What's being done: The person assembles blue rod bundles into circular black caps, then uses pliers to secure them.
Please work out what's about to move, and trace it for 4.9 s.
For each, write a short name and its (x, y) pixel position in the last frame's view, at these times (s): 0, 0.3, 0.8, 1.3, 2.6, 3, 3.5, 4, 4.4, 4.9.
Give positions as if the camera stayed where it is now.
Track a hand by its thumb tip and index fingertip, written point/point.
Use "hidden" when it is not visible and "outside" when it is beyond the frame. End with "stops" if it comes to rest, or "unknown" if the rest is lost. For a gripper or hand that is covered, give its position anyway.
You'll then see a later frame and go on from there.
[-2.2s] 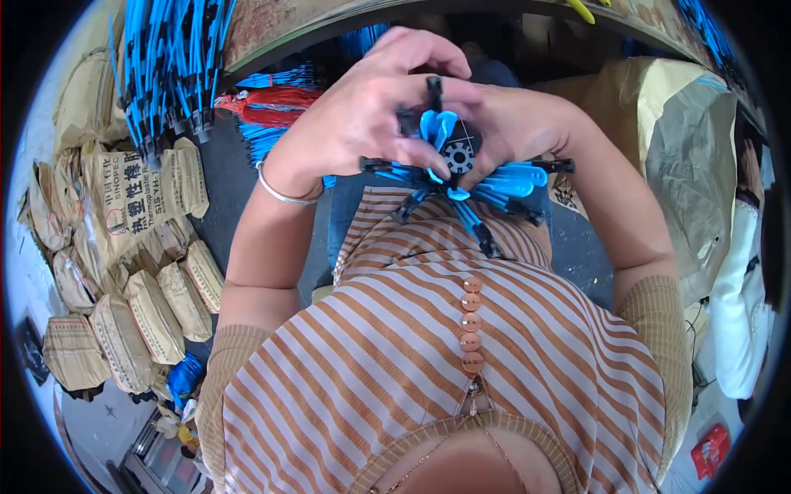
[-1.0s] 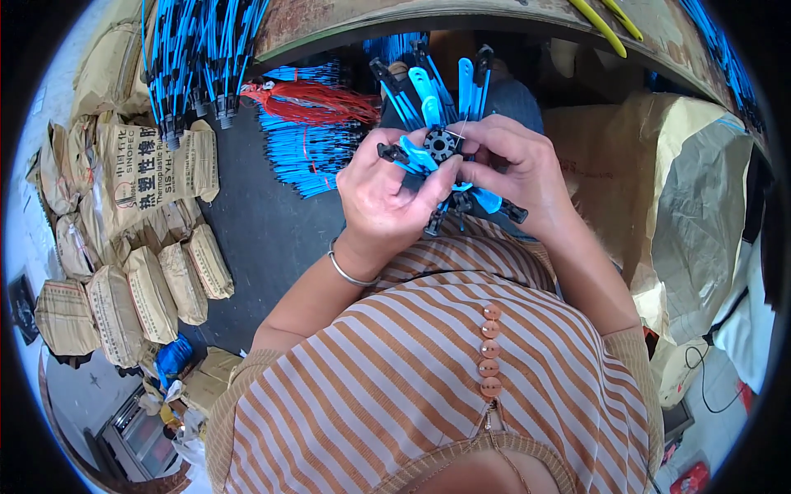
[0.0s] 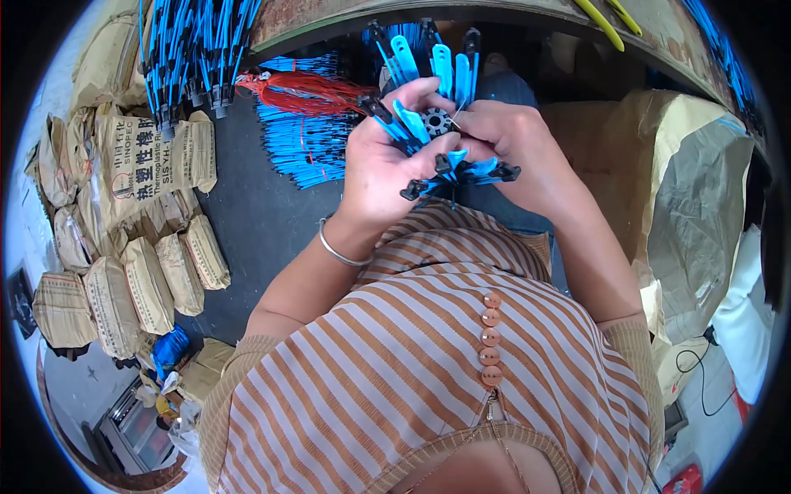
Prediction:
blue rod assembly with round black cap: (436, 126) (438, 127) (451, 131) (480, 155) (446, 145) (446, 146) (443, 158) (431, 149) stops
yellow-handled pliers: (604, 15) (604, 15) (604, 15) (604, 15) (550, 168) (543, 160) (519, 206) (517, 198) (526, 165) (518, 174)
left hand: (460, 141)/(442, 97) (463, 145)/(440, 97) (464, 150)/(442, 102) (482, 172)/(474, 120) (480, 176)/(468, 142) (474, 180)/(461, 139) (455, 207)/(463, 155) (453, 195)/(461, 149) (451, 190)/(456, 140) (461, 198)/(454, 150)
right hand: (469, 154)/(457, 129) (477, 149)/(472, 120) (485, 150)/(481, 132) (502, 169)/(497, 154) (554, 189)/(569, 134) (554, 169)/(540, 138) (545, 247)/(517, 189) (536, 254)/(519, 192) (555, 203)/(549, 146) (540, 221)/(516, 158)

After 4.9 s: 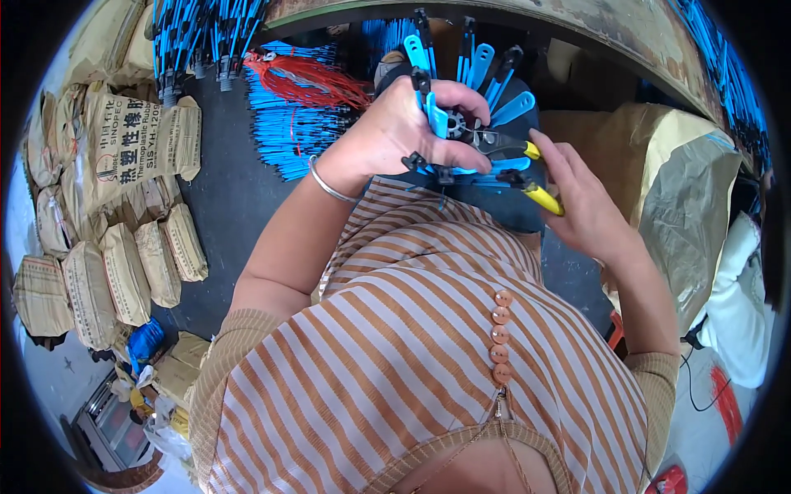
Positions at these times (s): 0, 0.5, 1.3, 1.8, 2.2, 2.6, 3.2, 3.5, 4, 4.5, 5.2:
blue rod assembly with round black cap: (455, 123) (460, 130) (401, 81) outside hidden hidden hidden hidden hidden hidden hidden
yellow-handled pliers: (522, 167) (520, 176) (658, 110) (612, 45) outside outside stops
left hand: (482, 174)/(479, 127) (486, 174)/(479, 133) (452, 80)/(424, 24) unknown
right hand: (548, 208)/(530, 145) (541, 201)/(529, 168) (655, 182)/(652, 160) (696, 76)/(696, 41) unknown

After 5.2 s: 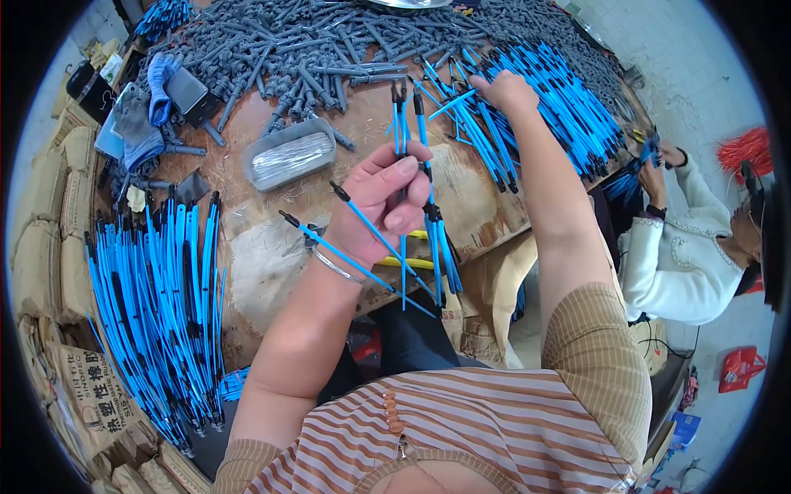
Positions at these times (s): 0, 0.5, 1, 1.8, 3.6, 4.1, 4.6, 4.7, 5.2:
bunch of loose blue rods with black tips: (414, 204) (411, 221) (417, 224) (408, 224) (446, 211) (443, 211) (454, 222) (449, 221) (442, 201)
left hand: (400, 164)/(417, 152) (391, 160)/(406, 153) (387, 165)/(402, 153) (388, 163)/(403, 157) (427, 162)/(435, 152) (432, 160)/(444, 148) (418, 160)/(433, 156) (416, 167)/(431, 161) (431, 168)/(443, 146)
right hand: (485, 78)/(501, 82) (519, 54)/(532, 57) (449, 206)/(457, 207) (562, 132)/(539, 147) (488, 217)/(500, 209) (526, 105)/(537, 103) (513, 226)/(515, 219) (492, 233)/(502, 227) (533, 104)/(543, 97)

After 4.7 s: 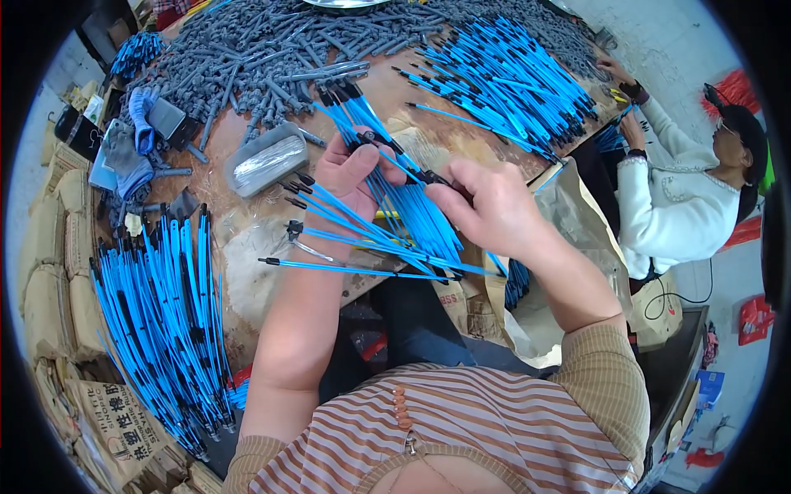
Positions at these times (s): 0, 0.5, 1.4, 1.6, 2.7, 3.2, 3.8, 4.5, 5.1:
yellow-handled pliers: (358, 231) (358, 231) (358, 231) (358, 231) (341, 272) (344, 280) stops
bunch of loose blue rods with black tips: (389, 188) (382, 172) (447, 481) (399, 491) (301, 444) (299, 442) (280, 423) (282, 436) (295, 438)
thin metal wire: hidden hidden hidden hidden hidden hidden hidden (243, 234) (273, 452)
left hand: (351, 145)/(364, 137) (367, 144)/(376, 123) outside/(473, 491) outside/(404, 492) (302, 437)/(301, 430) (306, 428)/(302, 420) (288, 420)/(281, 408) (288, 432)/(285, 423) (305, 436)/(300, 425)
right hand: (433, 193)/(445, 187) (486, 75)/(495, 66) (478, 458)/(480, 443) (431, 474)/(434, 461) (334, 353)/(324, 339) (279, 429)/(272, 415) (223, 287)/(214, 259) (241, 227)/(244, 220) (287, 456)/(282, 448)

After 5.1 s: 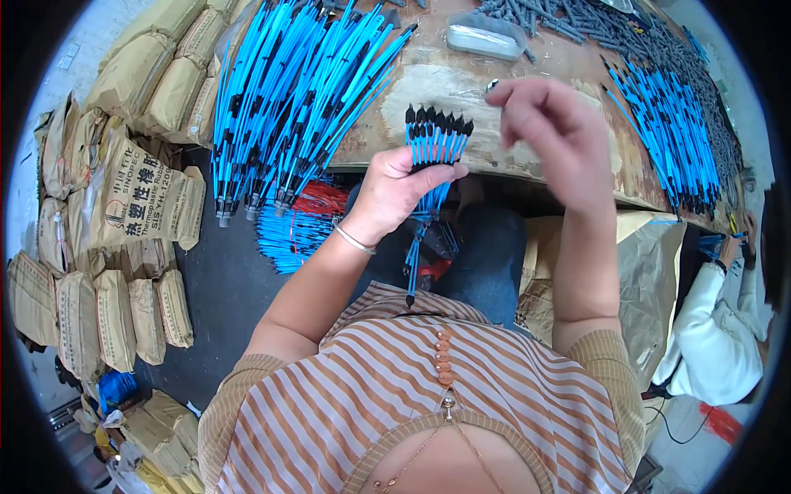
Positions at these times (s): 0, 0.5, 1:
right hand: (515, 101)/(504, 100) (525, 127)/(509, 108) unknown

